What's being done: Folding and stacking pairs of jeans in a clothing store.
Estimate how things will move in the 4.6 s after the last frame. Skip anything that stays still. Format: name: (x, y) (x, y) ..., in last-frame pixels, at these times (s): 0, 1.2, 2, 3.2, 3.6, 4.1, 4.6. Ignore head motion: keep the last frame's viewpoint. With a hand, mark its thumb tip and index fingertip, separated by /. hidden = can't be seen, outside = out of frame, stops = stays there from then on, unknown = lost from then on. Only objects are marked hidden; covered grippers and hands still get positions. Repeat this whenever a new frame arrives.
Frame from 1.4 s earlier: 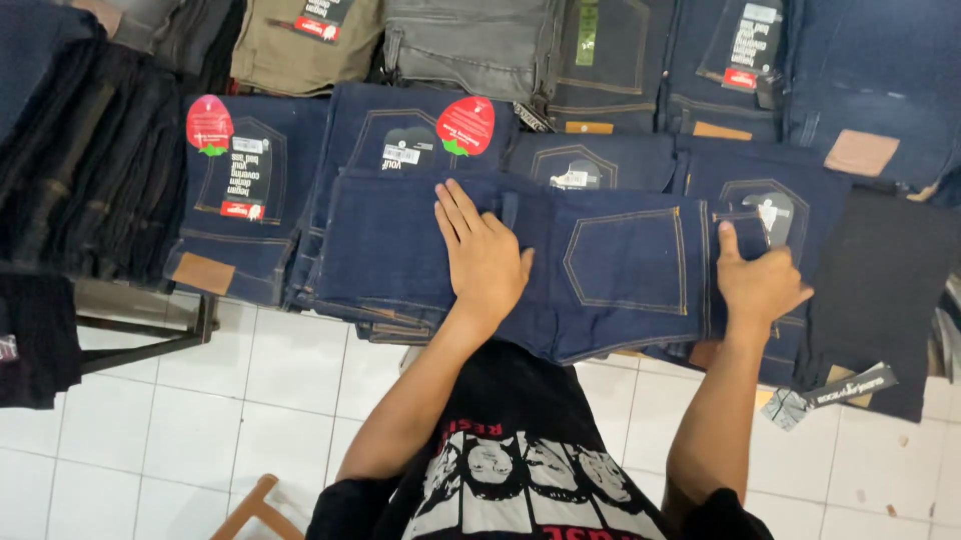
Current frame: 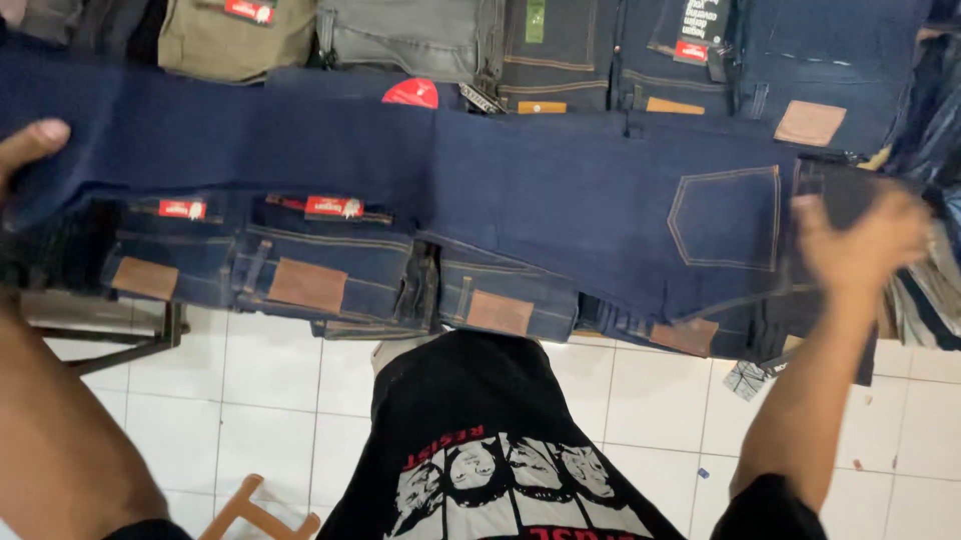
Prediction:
dark blue jeans with tan stitching: (518, 187) (517, 200) (504, 193) (509, 222) (493, 217) (530, 218) (581, 245)
left hand: (73, 142)/(86, 155) (354, 229)/(379, 197) (337, 218)/(352, 199) (595, 220)/(592, 165) (654, 197)/(636, 173) (718, 220)/(692, 235) (814, 285)/(791, 302)
right hand: (796, 205)/(866, 195) (580, 280)/(573, 263) (508, 249)/(496, 229) (738, 245)/(770, 243) (760, 206)/(771, 220) (865, 285)/(863, 300) (891, 335)/(878, 338)

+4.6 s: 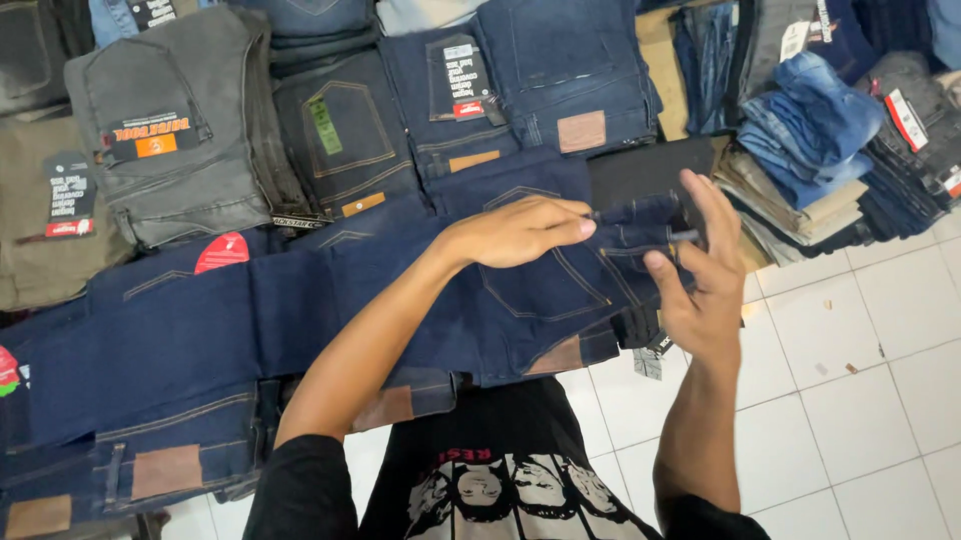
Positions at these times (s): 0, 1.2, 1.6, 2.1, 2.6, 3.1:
dark blue jeans with tan stitching: (363, 293) (376, 291) (383, 287) (385, 289) (379, 285) (344, 295)
left hand: (581, 229)/(590, 247) (598, 252)/(583, 270) (596, 253)/(565, 278) (598, 263)/(551, 283) (572, 233)/(552, 249) (522, 216)/(509, 226)
right hand: (646, 246)/(648, 251) (641, 257)/(671, 278) (648, 245)/(664, 246) (655, 233)/(661, 227) (659, 230)/(688, 238) (634, 212)/(642, 213)

